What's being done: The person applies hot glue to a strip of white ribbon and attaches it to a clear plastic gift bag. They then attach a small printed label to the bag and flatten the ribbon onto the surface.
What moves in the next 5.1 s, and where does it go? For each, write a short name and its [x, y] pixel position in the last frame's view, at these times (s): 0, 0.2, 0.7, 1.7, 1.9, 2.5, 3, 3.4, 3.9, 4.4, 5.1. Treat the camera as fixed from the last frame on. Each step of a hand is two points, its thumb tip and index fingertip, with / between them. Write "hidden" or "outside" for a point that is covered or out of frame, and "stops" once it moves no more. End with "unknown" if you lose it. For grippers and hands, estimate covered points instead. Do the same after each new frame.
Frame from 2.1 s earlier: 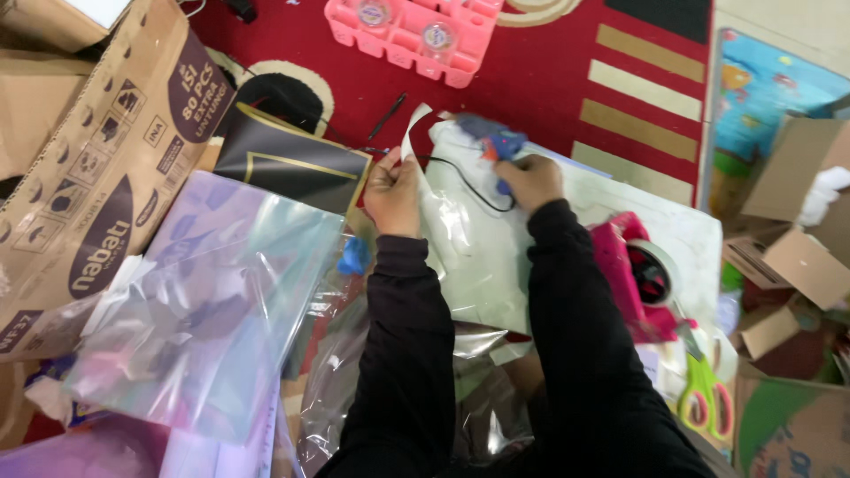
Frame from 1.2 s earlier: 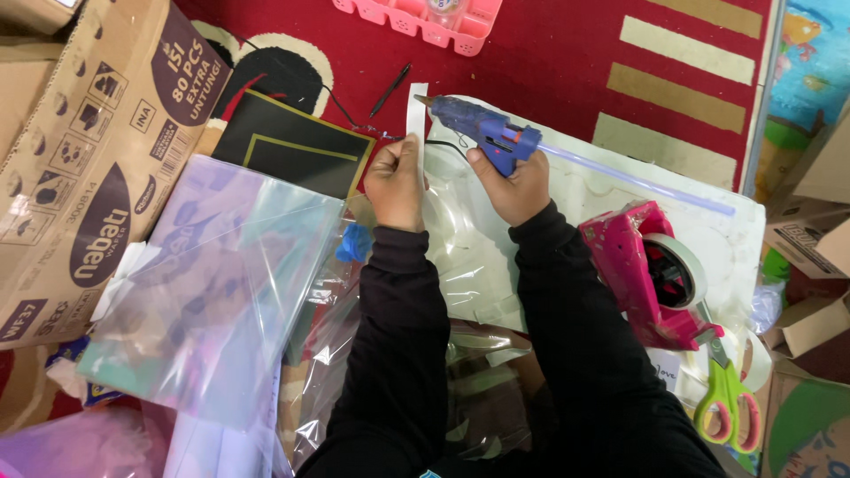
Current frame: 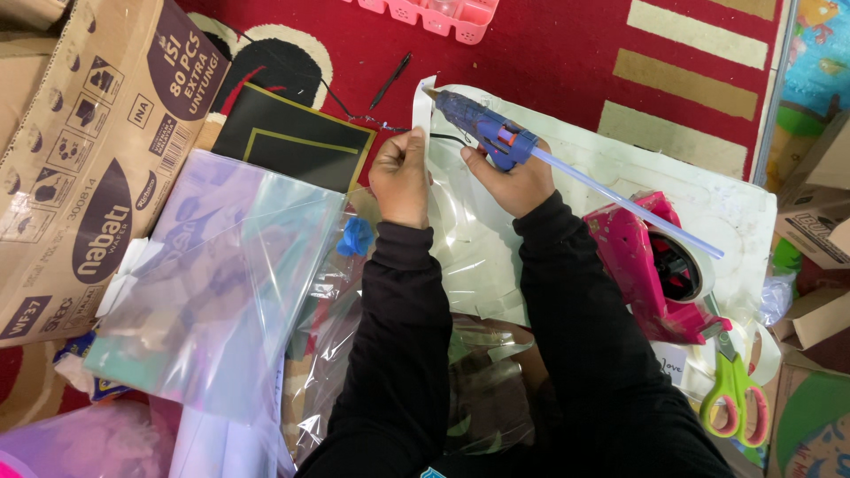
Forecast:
blue hot glue gun: [486, 126] [485, 127] [486, 128] [481, 133] [481, 133] [477, 137] [474, 134] [475, 133] [472, 137] [479, 129] [473, 141]
left hand: [416, 133]/[424, 136] [415, 132]/[423, 135] [414, 133]/[416, 124] [410, 128]/[414, 122] [406, 128]/[411, 126] [408, 130]/[412, 128] [411, 130]/[415, 130] [411, 131]/[417, 130] [410, 133]/[414, 130] [411, 132]/[415, 131] [402, 132]/[406, 130]
right hand: [466, 152]/[483, 154] [463, 151]/[481, 154] [464, 151]/[481, 157] [461, 154]/[481, 159] [462, 153]/[484, 160] [461, 161]/[478, 164] [461, 157]/[480, 161] [459, 158]/[478, 159] [458, 160]/[475, 159] [466, 151]/[487, 152] [460, 168]/[477, 167]

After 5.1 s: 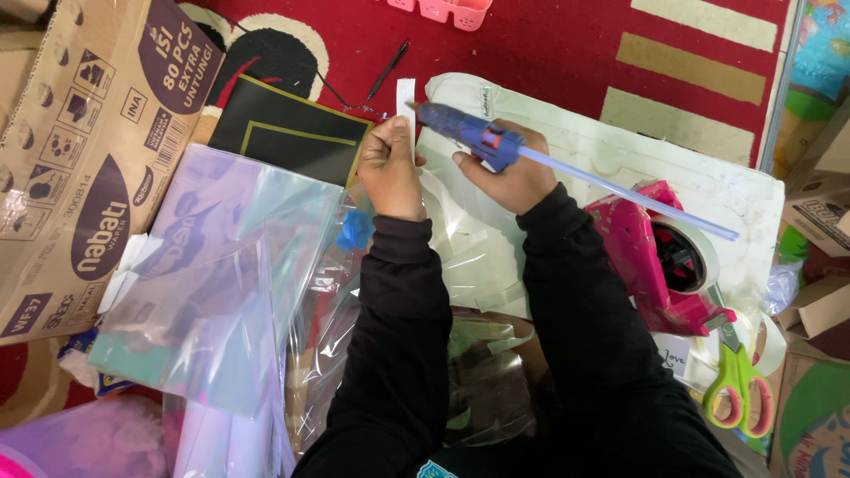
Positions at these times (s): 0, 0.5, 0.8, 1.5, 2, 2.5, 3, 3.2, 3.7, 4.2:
blue hot glue gun: [471, 131] [475, 126] [474, 130] [508, 98] [499, 96] [559, 77] [527, 103] [497, 132] [466, 165] [463, 159]
white ribbon strip: [406, 117] [405, 117] [407, 117] [409, 117] [432, 137] [483, 146] [349, 128] [332, 144] [336, 149] [339, 148]
left hand: [399, 122]/[403, 121] [399, 122]/[403, 122] [400, 122]/[405, 122] [401, 120]/[406, 121] [418, 115]/[419, 108] [483, 147]/[483, 148] [354, 128]/[358, 134] [322, 143]/[323, 150] [308, 149]/[309, 157] [309, 147]/[310, 156]
right hand: [458, 159]/[476, 158] [463, 147]/[483, 151] [461, 154]/[481, 158] [481, 132]/[501, 140] [448, 156]/[469, 124] [495, 115]/[516, 106] [489, 125]/[496, 141] [466, 148]/[483, 164] [450, 193]/[470, 188] [454, 181]/[476, 179]

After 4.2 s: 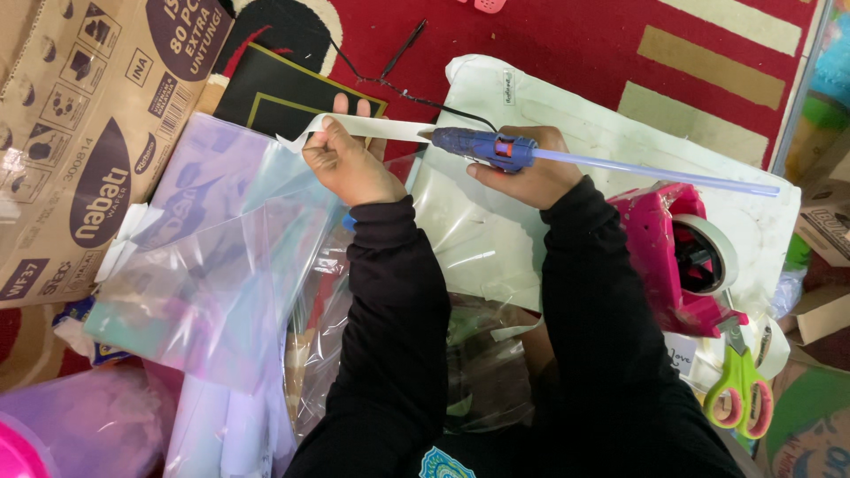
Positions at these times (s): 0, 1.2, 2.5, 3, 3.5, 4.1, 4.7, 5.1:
blue hot glue gun: [485, 146] [499, 131] [505, 144] [498, 142] [500, 140] [522, 76] [519, 90] [523, 96]
white ribbon strip: [356, 126] [367, 122] [376, 124] [376, 123] [374, 123] [374, 120] [396, 131] [326, 211]
left hand: [325, 123]/[326, 133] [331, 123]/[333, 132] [345, 124]/[346, 132] [353, 122]/[352, 128] [337, 124]/[339, 128] [339, 125]/[345, 126] [349, 133]/[354, 115] [233, 244]/[227, 179]
right hand: [474, 168]/[497, 167] [490, 152]/[520, 156] [493, 168]/[524, 169] [483, 165]/[515, 167] [489, 165]/[521, 167] [517, 110]/[519, 86] [525, 118]/[554, 119] [526, 123]/[567, 105]

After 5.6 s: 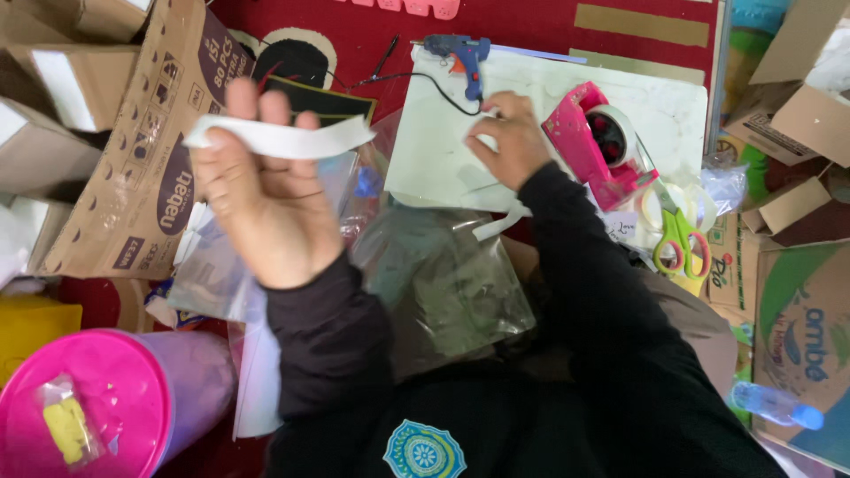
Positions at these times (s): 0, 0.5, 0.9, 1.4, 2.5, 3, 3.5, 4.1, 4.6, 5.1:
white ribbon strip: [279, 139] [187, 329] [128, 380] [289, 359] [526, 358] [499, 395] [512, 377] [519, 289] [512, 248] [501, 216]
clear plastic gift bag: [438, 279] [438, 279] [383, 335] [399, 356] [399, 356] [399, 356] [399, 356] [426, 355] [432, 318] [434, 286]
left hand: [220, 141]/[217, 119] [149, 319]/[143, 298] [92, 369]/[90, 358] [250, 321]/[255, 314] [422, 359]/[437, 343] [502, 332]/[504, 338] [501, 333]/[492, 352] [494, 276]/[492, 277] [473, 233]/[469, 227] [469, 199]/[465, 195]
right hand: [465, 139]/[471, 140] [468, 250]/[478, 194] [428, 293]/[424, 288] [659, 322]/[709, 309] [535, 335]/[542, 322] [504, 360]/[537, 348] [501, 367]/[542, 360] [536, 330]/[538, 317] [504, 298]/[503, 270] [487, 257]/[489, 250]

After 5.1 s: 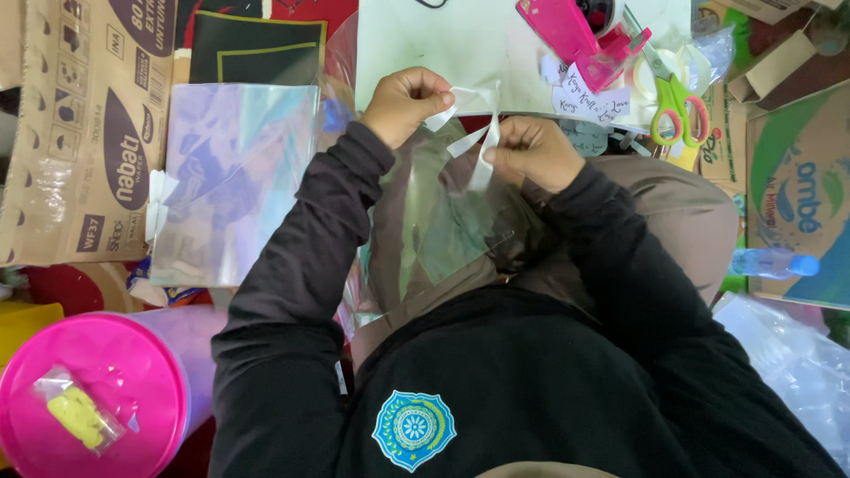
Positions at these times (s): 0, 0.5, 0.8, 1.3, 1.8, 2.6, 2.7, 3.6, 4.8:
white ribbon strip: [491, 109] [496, 101] [501, 99] [504, 101] [503, 97] [498, 97] [497, 97] [490, 92] [475, 89]
clear plastic gift bag: [432, 199] [443, 195] [447, 195] [450, 197] [448, 197] stops
left hand: [452, 97]/[448, 94] [457, 86]/[452, 84] [463, 87]/[460, 84] [466, 87]/[462, 86] [464, 90]/[462, 87] stops
right hand: [484, 157]/[484, 149] [485, 126]/[492, 120] [488, 125]/[497, 121] [491, 125]/[502, 123] [487, 139]/[501, 134] [479, 156]/[486, 125] [502, 132]/[501, 117] [504, 108]/[498, 112] [467, 134]/[478, 130]

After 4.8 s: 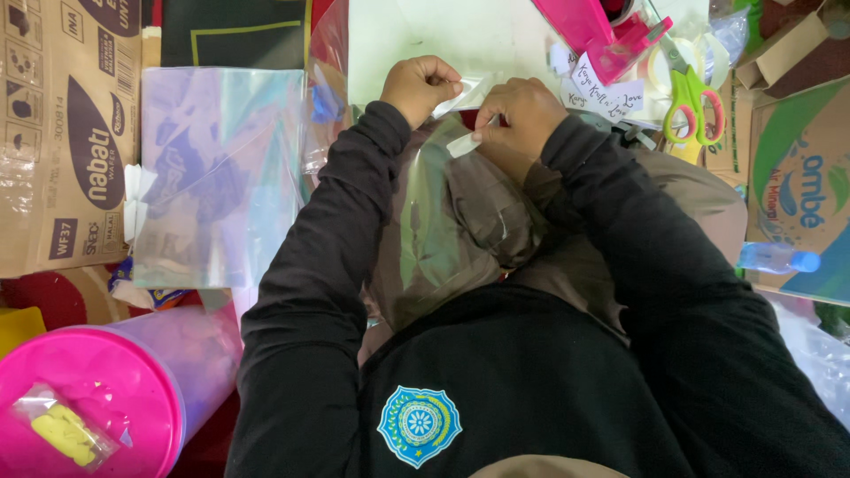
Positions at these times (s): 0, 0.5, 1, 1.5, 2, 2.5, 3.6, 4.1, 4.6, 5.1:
white ribbon strip: [481, 88] [477, 83] [479, 83] [469, 96] [466, 97] [463, 90] [489, 94] stops
clear plastic gift bag: [445, 206] [445, 209] [444, 208] [444, 208] [444, 209] [447, 209] [417, 210] [408, 211] stops
left hand: [461, 87]/[459, 87] [462, 87]/[457, 87] [461, 87]/[456, 90] [460, 89]/[459, 89] [458, 89]/[457, 92] [448, 87]/[457, 79] [461, 182]/[448, 141] [459, 186]/[435, 143] [458, 186]/[442, 141] [456, 184]/[451, 144]
right hand: [472, 136]/[483, 131] [470, 131]/[465, 129] [461, 142]/[455, 148] [464, 110]/[446, 109] [456, 116]/[442, 111] [465, 109]/[438, 112] [474, 139]/[492, 135] [444, 146]/[476, 125] [447, 147]/[474, 122] [449, 146]/[476, 118]

